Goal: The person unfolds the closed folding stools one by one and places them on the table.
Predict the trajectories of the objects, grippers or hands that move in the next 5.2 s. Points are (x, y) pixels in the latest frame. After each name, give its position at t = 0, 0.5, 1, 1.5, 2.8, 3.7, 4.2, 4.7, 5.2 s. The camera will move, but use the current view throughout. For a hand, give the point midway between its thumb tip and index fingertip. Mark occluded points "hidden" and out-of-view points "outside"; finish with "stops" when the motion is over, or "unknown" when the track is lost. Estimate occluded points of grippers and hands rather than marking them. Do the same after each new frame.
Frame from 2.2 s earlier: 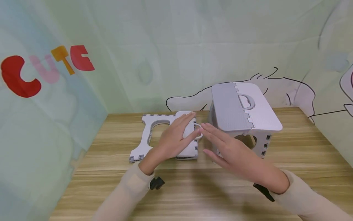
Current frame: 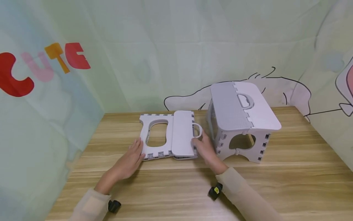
grey and white folding stool: (168, 136) (168, 135) (169, 135) (168, 134) (160, 125) (150, 121) (144, 120) (139, 119) (131, 121)
left hand: (138, 147) (139, 147) (141, 148) (141, 148) (133, 143) (127, 141) (125, 141) (122, 141) (119, 142)
right hand: (192, 133) (192, 132) (192, 130) (192, 128) (180, 110) (159, 100) (149, 97) (139, 95) (126, 91)

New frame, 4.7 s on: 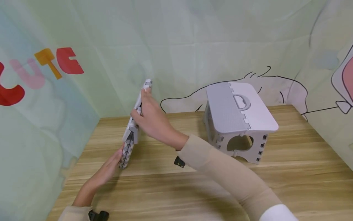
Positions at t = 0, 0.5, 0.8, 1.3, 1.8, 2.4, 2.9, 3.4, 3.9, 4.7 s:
grey and white folding stool: (133, 124) (126, 126) (122, 126) (118, 126) (114, 126) (112, 126) (110, 126) (110, 126) (110, 125) (110, 122)
left hand: (118, 146) (115, 147) (113, 147) (110, 145) (109, 145) (107, 144) stops
right hand: (133, 99) (119, 95) (113, 94) (103, 94) (102, 98) (95, 94) (93, 96) (93, 95) (92, 97) (122, 132)

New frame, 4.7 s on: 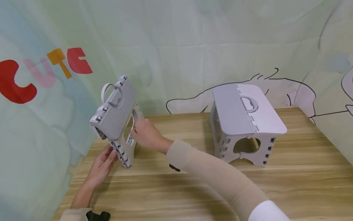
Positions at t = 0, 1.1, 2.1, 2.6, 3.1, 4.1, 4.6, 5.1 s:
grey and white folding stool: (118, 122) (118, 122) (120, 122) (121, 122) (123, 121) (126, 122) (127, 123) (129, 122)
right hand: (129, 132) (116, 149) (121, 149) (123, 149) (126, 149) (131, 149) (132, 149) (135, 149)

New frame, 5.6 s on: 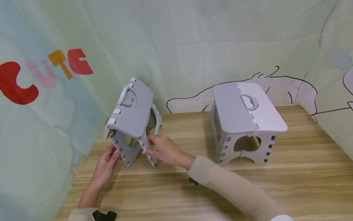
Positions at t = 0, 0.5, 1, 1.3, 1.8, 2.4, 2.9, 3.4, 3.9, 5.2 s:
grey and white folding stool: (132, 122) (134, 122) (135, 122) (135, 123) (137, 123) (137, 123) stops
left hand: (114, 145) (115, 145) (116, 144) (116, 144) (116, 145) (116, 145) (116, 144) (116, 145) (117, 144) (100, 136)
right hand: (139, 148) (141, 148) (142, 148) (143, 148) (144, 148) (146, 148) (147, 148) (149, 147) (150, 147) (154, 139)

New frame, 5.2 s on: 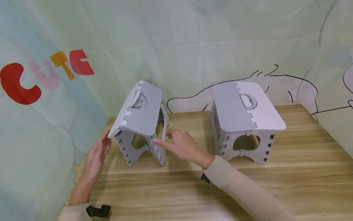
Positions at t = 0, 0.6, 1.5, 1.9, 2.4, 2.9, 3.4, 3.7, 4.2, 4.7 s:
left hand: (101, 135) (98, 120) (119, 100) (124, 102) unknown
right hand: (154, 138) (150, 112) (135, 102) (134, 102) (134, 102) (134, 103) (134, 103) stops

